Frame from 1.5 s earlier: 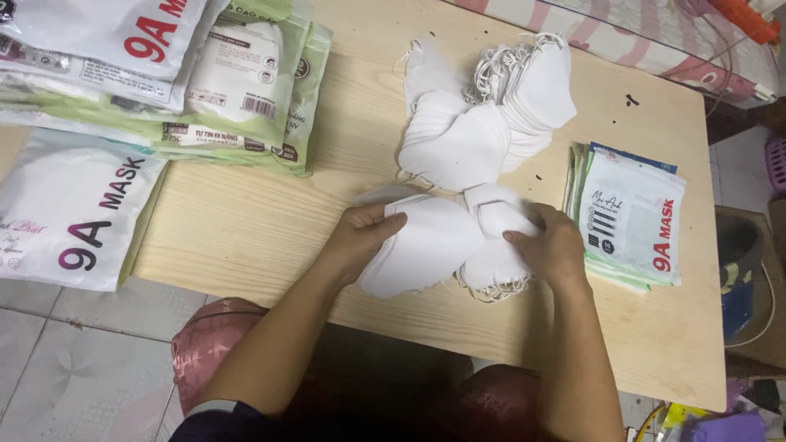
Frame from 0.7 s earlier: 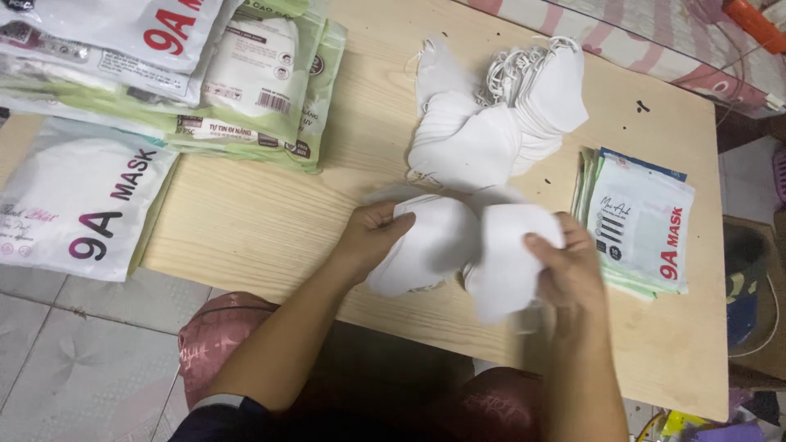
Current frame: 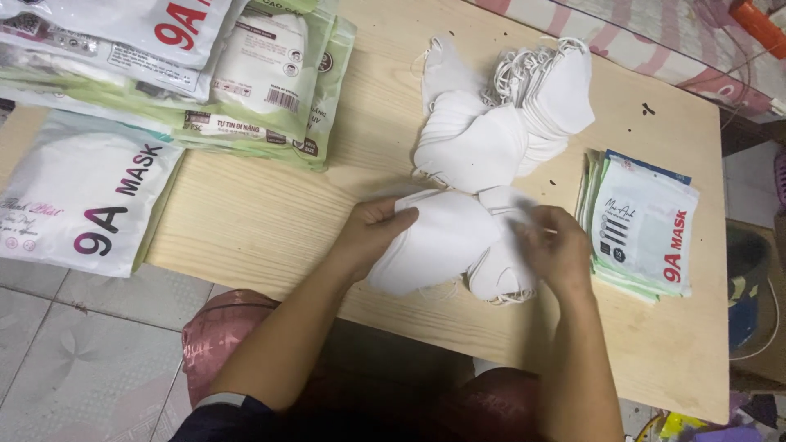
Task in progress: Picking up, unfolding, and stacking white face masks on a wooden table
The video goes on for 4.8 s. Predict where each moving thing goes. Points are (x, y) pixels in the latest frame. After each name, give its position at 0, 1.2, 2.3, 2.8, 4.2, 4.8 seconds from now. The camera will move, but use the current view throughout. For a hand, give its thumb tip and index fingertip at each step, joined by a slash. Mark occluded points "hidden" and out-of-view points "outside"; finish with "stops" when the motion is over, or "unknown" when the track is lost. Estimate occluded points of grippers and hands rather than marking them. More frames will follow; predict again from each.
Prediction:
white face mask: (504, 255) (529, 266) (435, 245) hidden hidden hidden
white face mask: hidden hidden (503, 252) (506, 254) (441, 259) (433, 246)
right hand: (515, 226)/(528, 209) (565, 230)/(566, 228) (514, 238)/(532, 217) (513, 245)/(531, 232) (482, 235)/(478, 226) (514, 227)/(514, 213)

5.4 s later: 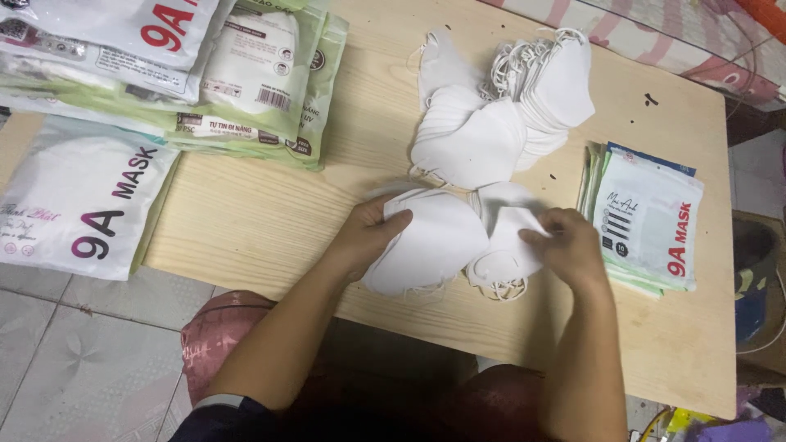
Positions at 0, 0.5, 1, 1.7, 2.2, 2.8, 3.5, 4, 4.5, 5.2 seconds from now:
stack of white face masks: (426, 241) (427, 242) (418, 252) (425, 239) (426, 241) (424, 239) (431, 254) (431, 255) (436, 208) (448, 252)
white face mask: (508, 246) (513, 307) (437, 261) (428, 242) hidden hidden hidden hidden hidden hidden
white face mask: hidden hidden hidden (502, 244) (512, 241) (541, 218) (433, 252) hidden hidden hidden
left hand: (417, 208)/(423, 203) (410, 209)/(418, 204) (422, 221)/(431, 214) (417, 216)/(421, 207) (417, 214)/(419, 204) (415, 213)/(416, 202) (427, 220)/(424, 203) (425, 223)/(424, 196) (373, 185)/(395, 199) (434, 235)/(437, 225)
right hand: (525, 234)/(538, 223) (532, 304)/(537, 270) (449, 255)/(460, 223) (512, 219)/(528, 199) (524, 234)/(544, 216) (584, 211)/(582, 206) (474, 235)/(482, 207) (469, 258)/(468, 232) (434, 247)/(447, 222) (489, 270)/(476, 233)

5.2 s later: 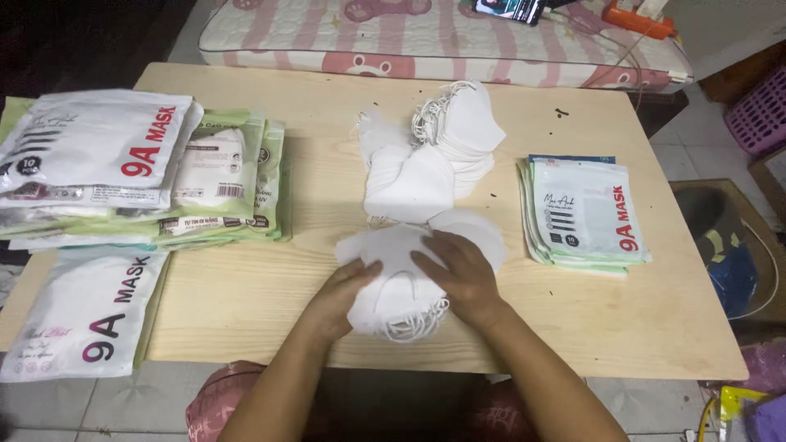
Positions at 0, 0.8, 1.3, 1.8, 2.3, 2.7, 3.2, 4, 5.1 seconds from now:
stack of white face masks: (395, 277) (406, 238) (364, 293) stops
left hand: (379, 266)/(387, 259) (343, 236)/(342, 228) (332, 237)/(363, 246) (336, 244)/(370, 250) (338, 239)/(376, 247) (335, 229)/(377, 238) (336, 238)/(375, 243) (332, 235)/(368, 247) (330, 235)/(369, 250)
right hand: (429, 282)/(412, 255) (422, 266)/(438, 245) (379, 343)/(379, 306) (386, 329)/(380, 303) (382, 327)/(376, 305) (387, 323)/(380, 302) (388, 314)/(389, 283) (386, 321)/(376, 300) (377, 341)/(376, 307)

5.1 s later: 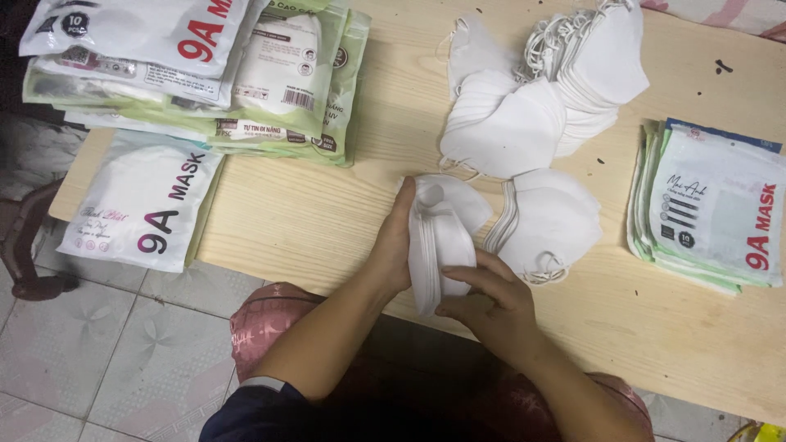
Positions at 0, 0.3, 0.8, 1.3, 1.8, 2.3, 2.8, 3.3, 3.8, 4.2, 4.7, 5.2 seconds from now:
stack of white face masks: (438, 255) (439, 255) (439, 256) (439, 256) (440, 255) (440, 254) (439, 254) (440, 254) (462, 236) (502, 250) (730, 312) (735, 326)
left hand: (407, 176)/(447, 203) (406, 176)/(444, 201) (407, 176)/(441, 200) (408, 177)/(443, 196) (407, 178)/(447, 198) (406, 176)/(442, 200) (406, 176)/(441, 199) (405, 176)/(441, 198) (447, 215)/(437, 180) (498, 239)/(470, 193) (672, 150)/(660, 164) (684, 151)/(665, 135)
right hand: (437, 307)/(446, 273) (440, 305)/(446, 273) (463, 288)/(451, 262) (456, 291)/(461, 254) (449, 295)/(447, 265) (440, 302)/(447, 269) (460, 289)/(447, 263) (449, 297)/(464, 252) (503, 265)/(501, 237) (527, 268)/(530, 234) (733, 352)/(748, 332) (725, 368)/(740, 352)

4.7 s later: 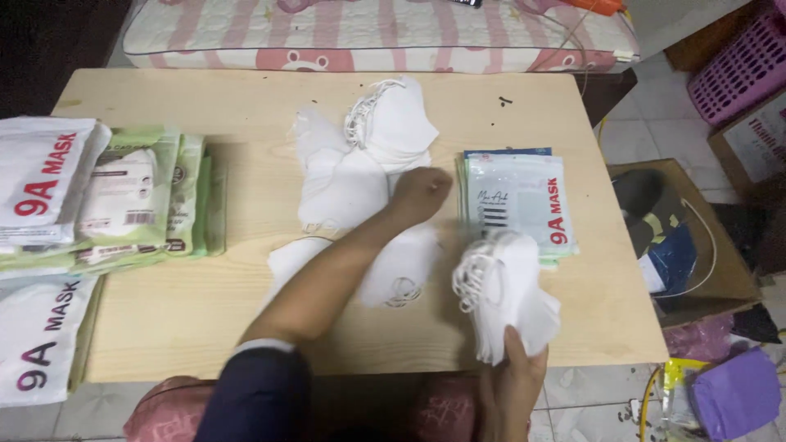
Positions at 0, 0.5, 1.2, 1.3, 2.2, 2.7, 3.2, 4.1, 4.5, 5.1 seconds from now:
stack of white face masks: (506, 297) (521, 306) (520, 307) (519, 306) (486, 309) (390, 318) (361, 333) (340, 307) (325, 307) (300, 321)
white 9A MASK plastic bag with red lettering: (521, 203) (519, 205) (517, 209) (502, 208) (305, 289) (299, 275) (294, 271) (320, 291) (312, 295) (305, 319)
left hand: (445, 182)/(445, 194) (475, 176)/(460, 168) (468, 186)/(463, 188) (464, 177)/(476, 172) (278, 366)/(296, 346) (329, 317)/(326, 301) (309, 308)/(306, 303) (339, 343)/(338, 327) (323, 336)/(323, 329) (293, 359)/(294, 339)
right hand: (508, 329)/(527, 308) (517, 343)/(534, 326) (513, 341)/(530, 319) (513, 343)/(538, 320) (484, 347)/(515, 320) (410, 341)/(418, 316) (388, 346)/(386, 316) (352, 337)/(357, 339) (359, 327)/(363, 313) (354, 362)/(354, 342)

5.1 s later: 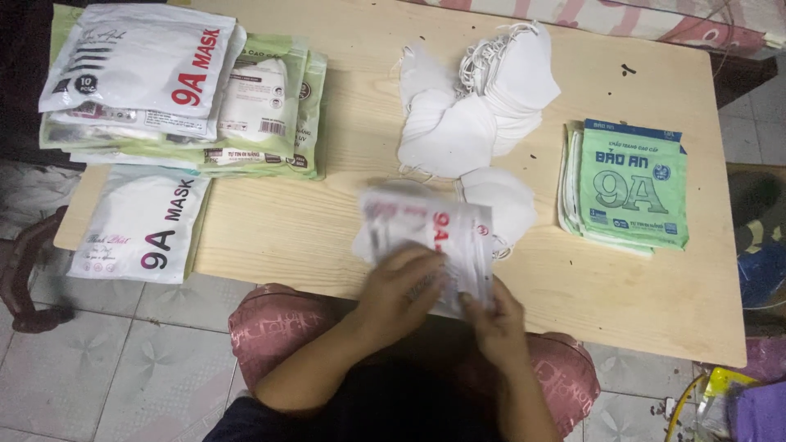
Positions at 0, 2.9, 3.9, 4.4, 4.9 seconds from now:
white 9A MASK plastic bag with red lettering: (430, 249) (129, 225) stops
white face mask: (397, 215) (397, 215) (391, 213) (397, 216) (366, 207)
left hand: (443, 279)/(446, 262) (226, 280)/(229, 236) (366, 188)/(371, 179) (375, 193)/(369, 177) (328, 185)/(339, 180)

